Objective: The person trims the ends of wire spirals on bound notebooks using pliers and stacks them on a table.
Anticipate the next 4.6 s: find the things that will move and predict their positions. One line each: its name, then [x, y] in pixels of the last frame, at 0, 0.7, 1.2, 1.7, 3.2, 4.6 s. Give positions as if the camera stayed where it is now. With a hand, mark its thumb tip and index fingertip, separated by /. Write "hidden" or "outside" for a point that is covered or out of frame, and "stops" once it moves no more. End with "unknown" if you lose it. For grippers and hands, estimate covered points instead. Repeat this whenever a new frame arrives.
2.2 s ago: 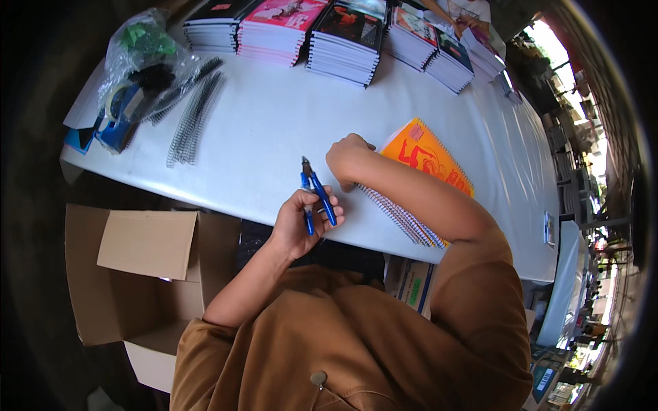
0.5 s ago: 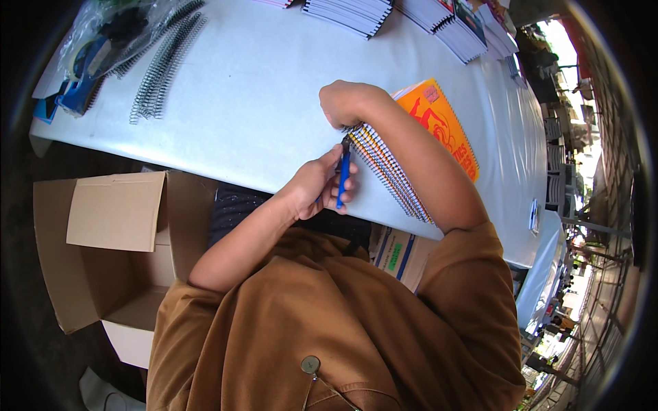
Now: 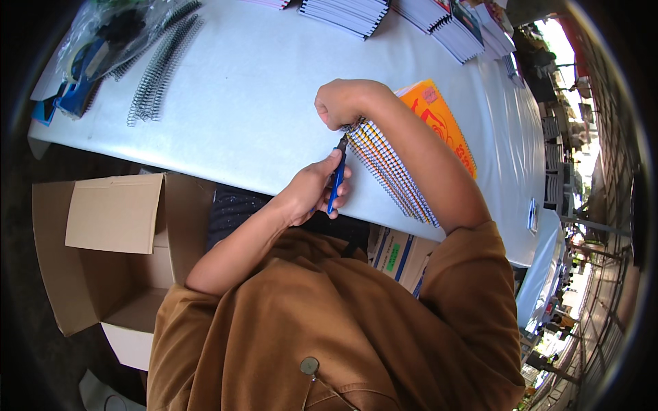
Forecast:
blue-handled cutting pliers: [338, 173] [343, 174] [348, 177] [355, 174] [241, 108] [259, 105]
stack of orange Gymnastics spiral notebooks: [417, 149] [415, 149] [416, 150] [417, 151] [448, 146] [433, 156]
left hand: [335, 150]/[352, 177] [332, 150]/[362, 179] [341, 150]/[363, 180] [348, 146]/[368, 178] [235, 87]/[262, 83] [262, 120]/[251, 108]
right hand: [341, 124]/[337, 120] [344, 125]/[349, 119] [347, 124]/[350, 115] [343, 127]/[346, 114] [281, 37]/[292, 37] [381, 151]/[373, 121]

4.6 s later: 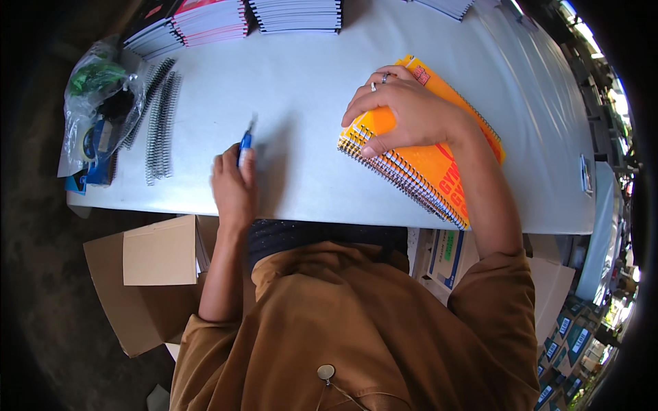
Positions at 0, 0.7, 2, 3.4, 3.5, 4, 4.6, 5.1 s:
blue-handled cutting pliers: [247, 142] [340, 182] [321, 192] [329, 169] [325, 193] [328, 194] [330, 175] [321, 194]
stack of orange Gymnastics spiral notebooks: [427, 147] [420, 151] [420, 153] stops
left hand: [252, 156]/[242, 146] [322, 151]/[378, 184] [307, 165]/[357, 189] [335, 173]/[343, 180] [323, 167]/[354, 187] [320, 166]/[358, 188] [339, 175]/[335, 190] [317, 165]/[357, 186]
right hand: [368, 156]/[356, 124] [373, 147]/[351, 127] [369, 147]/[354, 124] [367, 143]/[356, 124] [367, 142]/[356, 124] [368, 145]/[355, 124] stops

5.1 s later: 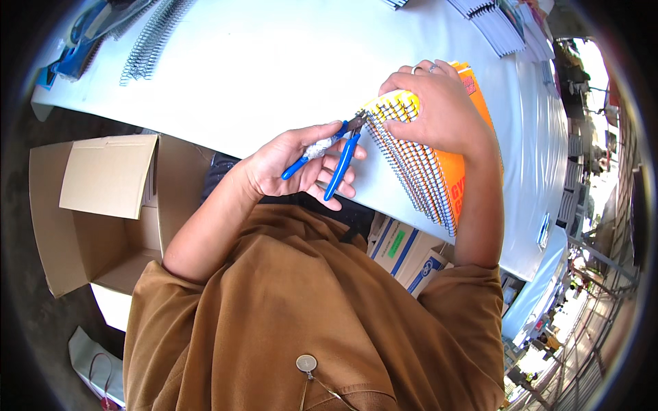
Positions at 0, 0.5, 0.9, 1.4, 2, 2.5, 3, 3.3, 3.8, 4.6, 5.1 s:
blue-handled cutting pliers: [335, 150] [334, 149] [348, 130] [334, 143] [335, 142] [325, 139] [335, 119] [254, 52] [236, 38] stops
stack of orange Gymnastics spiral notebooks: [437, 150] [438, 148] [438, 148] [438, 149] [441, 149] [442, 151] [446, 148] [466, 157] [431, 135] [465, 36] [453, 1]
left hand: [332, 118]/[364, 156] [332, 118]/[363, 156] [354, 133]/[332, 144] [337, 113]/[352, 151] [343, 114]/[349, 155] [326, 106]/[343, 147] [335, 130]/[318, 119] [275, 80]/[260, 44] [387, 158]/[354, 105] [433, 32]/[424, 19] [428, 50]/[414, 22]

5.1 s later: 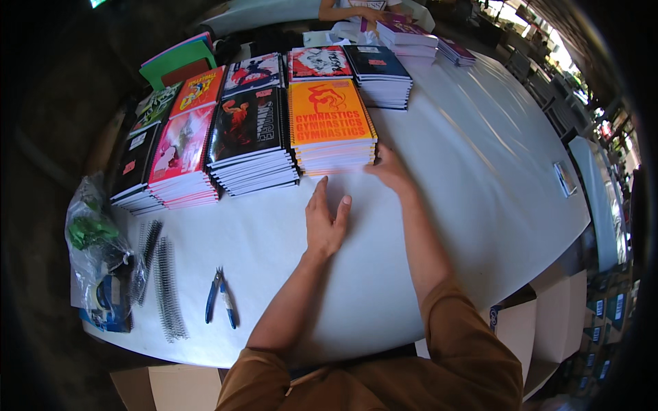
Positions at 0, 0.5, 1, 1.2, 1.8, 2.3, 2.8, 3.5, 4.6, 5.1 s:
stack of purple Track & Field notebooks: hidden hidden hidden hidden hidden [215, 403] [215, 403] [221, 379] [211, 376] [209, 377]
left hand: [347, 199]/[322, 179] [353, 203]/[332, 184] [336, 192]/[323, 179] [337, 194]/[326, 182] [333, 194]/[333, 188] [346, 315]/[343, 298] outside/[215, 410] [216, 385]/[222, 376] [206, 385]/[211, 378] [208, 385]/[209, 378]
right hand: [362, 167]/[369, 135] [375, 102]/[349, 103] [403, 113]/[377, 104] [394, 115]/[370, 105] [367, 197]/[362, 174] [352, 240]/[349, 219] [348, 242]/[339, 225] [362, 298]/[353, 273] unknown

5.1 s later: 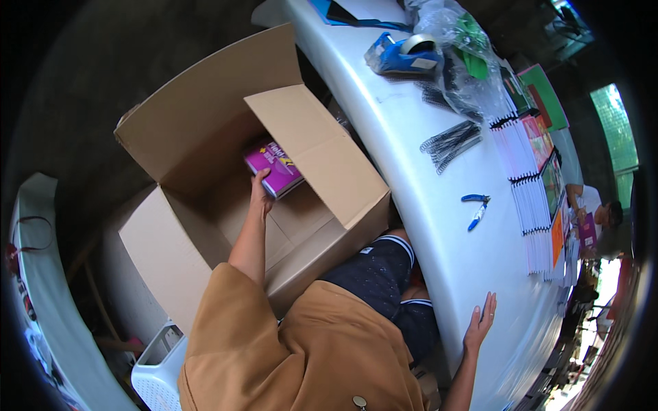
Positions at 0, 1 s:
stack of purple Track & Field notebooks: [276, 167] [250, 232]
left hand: [267, 169]/[266, 166] [163, 280]/[188, 234]
right hand: [479, 308]/[491, 294] [351, 209]/[309, 206]

